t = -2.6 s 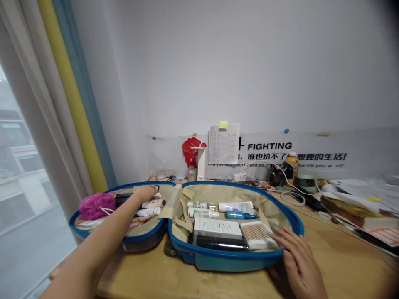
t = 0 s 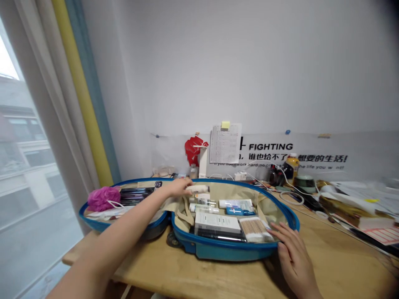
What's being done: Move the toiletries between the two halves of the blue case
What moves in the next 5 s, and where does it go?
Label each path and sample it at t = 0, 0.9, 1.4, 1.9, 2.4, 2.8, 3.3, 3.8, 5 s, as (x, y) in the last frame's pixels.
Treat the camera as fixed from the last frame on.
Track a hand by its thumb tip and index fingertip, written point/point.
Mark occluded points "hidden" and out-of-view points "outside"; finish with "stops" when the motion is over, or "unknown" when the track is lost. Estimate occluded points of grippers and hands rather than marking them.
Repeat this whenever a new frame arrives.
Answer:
beige cosmetic tube: (197, 189) (199, 201) (199, 201) (199, 201) (199, 201) (199, 201) (199, 201) (199, 201) hidden
small white tube: hidden hidden (154, 205) (162, 181) (202, 194) stops
white tube with white cap: (154, 205) (154, 205) (154, 205) (154, 205) (154, 205) (154, 205) (154, 205) (156, 202) (204, 202)
left hand: (190, 192)/(190, 186) (179, 183)/(183, 183) (150, 208)/(150, 204) (158, 187)/(161, 183) (199, 195)/(199, 191) (199, 196)/(198, 192) (159, 200)/(159, 196) (157, 205)/(155, 201) (202, 204)/(201, 197)

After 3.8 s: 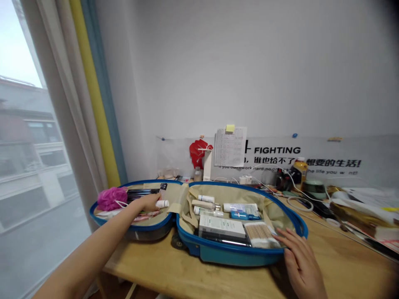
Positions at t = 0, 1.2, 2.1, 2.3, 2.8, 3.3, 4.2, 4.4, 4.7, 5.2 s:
white tube with white cap: (161, 203) (208, 205) (204, 204) stops
green and pink slim packet: hidden hidden (151, 212) (151, 212) (152, 210) (179, 183) (211, 218) stops
green slim packet: hidden hidden hidden hidden hidden hidden (156, 208) (156, 208) (154, 208) (184, 186)
left hand: (161, 207)/(160, 203) (206, 207)/(206, 200) (150, 203)/(150, 200) (149, 214)/(151, 210) (152, 212)/(151, 209) (179, 186)/(184, 186) (183, 187)/(185, 186) (161, 202)/(160, 199) (155, 211)/(154, 208) (183, 188)/(186, 187)

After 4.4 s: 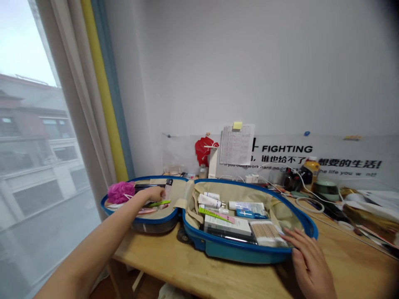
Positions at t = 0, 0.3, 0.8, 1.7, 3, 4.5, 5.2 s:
green slim packet: (161, 203) (161, 203) (190, 183) (220, 215) (214, 212) stops
slim pink stick: (147, 210) (147, 210) (147, 210) (147, 210) (158, 206) (184, 183) hidden
left hand: (167, 198)/(166, 195) (162, 206)/(160, 203) (190, 185)/(192, 183) (218, 216)/(221, 209) (162, 208)/(159, 206) (183, 186)/(187, 187) unknown

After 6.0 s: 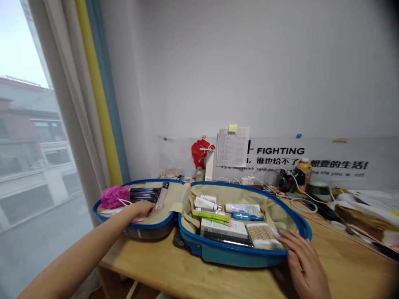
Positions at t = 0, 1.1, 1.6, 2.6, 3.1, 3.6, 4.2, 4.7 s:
thin pale pink stick: (148, 211) (150, 212) (182, 186) hidden hidden hidden hidden hidden
flat white sachet: (111, 212) (111, 212) (111, 212) (111, 212) (128, 208) (128, 200) (177, 175) (243, 210)
left hand: (154, 216)/(153, 213) (152, 216)/(151, 213) (181, 187)/(183, 188) (194, 197)/(200, 196) (140, 211)/(137, 209) (132, 198)/(127, 200) (171, 173)/(174, 175) (231, 218)/(241, 207)

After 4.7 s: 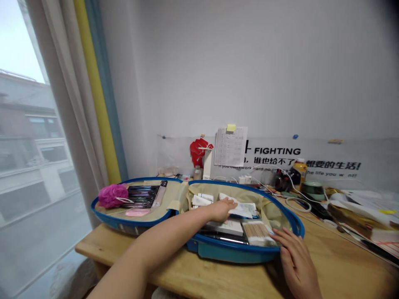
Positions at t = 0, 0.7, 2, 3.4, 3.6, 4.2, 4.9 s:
flat white sachet: (239, 208) (228, 210) stops
pink oval sponge: (138, 213) (138, 213) (213, 224) (209, 228) stops
left hand: (227, 215)/(238, 205) (155, 206)/(156, 195) (215, 225)/(213, 223) (160, 193)/(161, 191) (188, 193)/(192, 191) (216, 195)/(214, 191) (124, 198)/(117, 187)

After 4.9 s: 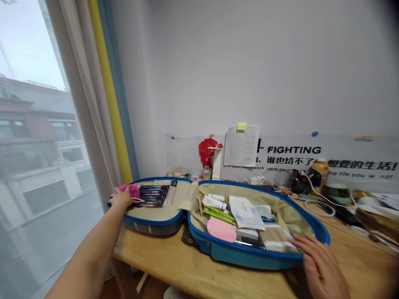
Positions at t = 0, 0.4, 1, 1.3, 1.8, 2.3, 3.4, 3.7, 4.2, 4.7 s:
magenta bath pouf: (130, 193) (167, 172) (283, 215) (277, 213) stops
pack of dark toothbrushes: (155, 195) (155, 195) (155, 195) (155, 195) (153, 195) (151, 195) (221, 212) stops
left hand: (136, 197)/(130, 186) (161, 171)/(160, 168) (275, 219)/(273, 201) (251, 195)/(252, 183) (161, 202)/(160, 195) (162, 196)/(160, 190) (197, 217)/(217, 217) (192, 210)/(200, 205) (153, 226)/(155, 225) (178, 231)/(180, 231)
right hand: (304, 256)/(289, 242) (304, 255)/(291, 243) (304, 257)/(290, 243) (303, 256)/(290, 243) (303, 256)/(290, 241) (305, 256)/(291, 242) (304, 255)/(291, 243) (304, 256)/(291, 243) (299, 264)/(303, 254) (320, 244)/(321, 242)

